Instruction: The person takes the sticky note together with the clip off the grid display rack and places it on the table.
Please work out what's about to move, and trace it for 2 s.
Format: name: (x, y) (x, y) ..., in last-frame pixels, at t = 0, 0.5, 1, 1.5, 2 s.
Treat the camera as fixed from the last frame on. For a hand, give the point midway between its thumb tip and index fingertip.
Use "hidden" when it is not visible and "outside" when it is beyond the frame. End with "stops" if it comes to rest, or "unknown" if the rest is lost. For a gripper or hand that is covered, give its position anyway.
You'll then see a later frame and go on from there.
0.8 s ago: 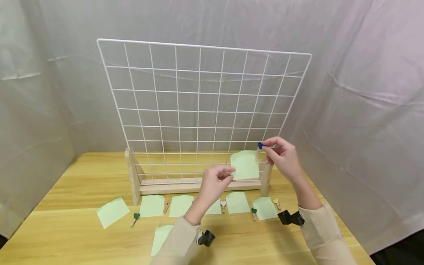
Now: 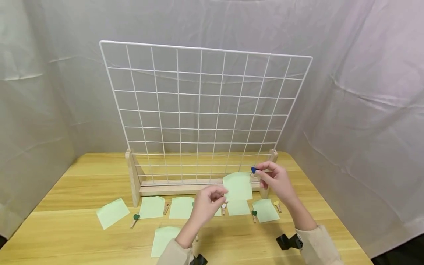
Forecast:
light green sticky note: (238, 186) (234, 200) (230, 211) (227, 224) (225, 232)
wooden clip with blue heart: (253, 172) (249, 183) (244, 201) (245, 213) (243, 225)
left hand: (228, 195) (224, 209) (221, 219) (218, 231) (216, 239)
right hand: (257, 171) (253, 182) (247, 199) (248, 211) (245, 220)

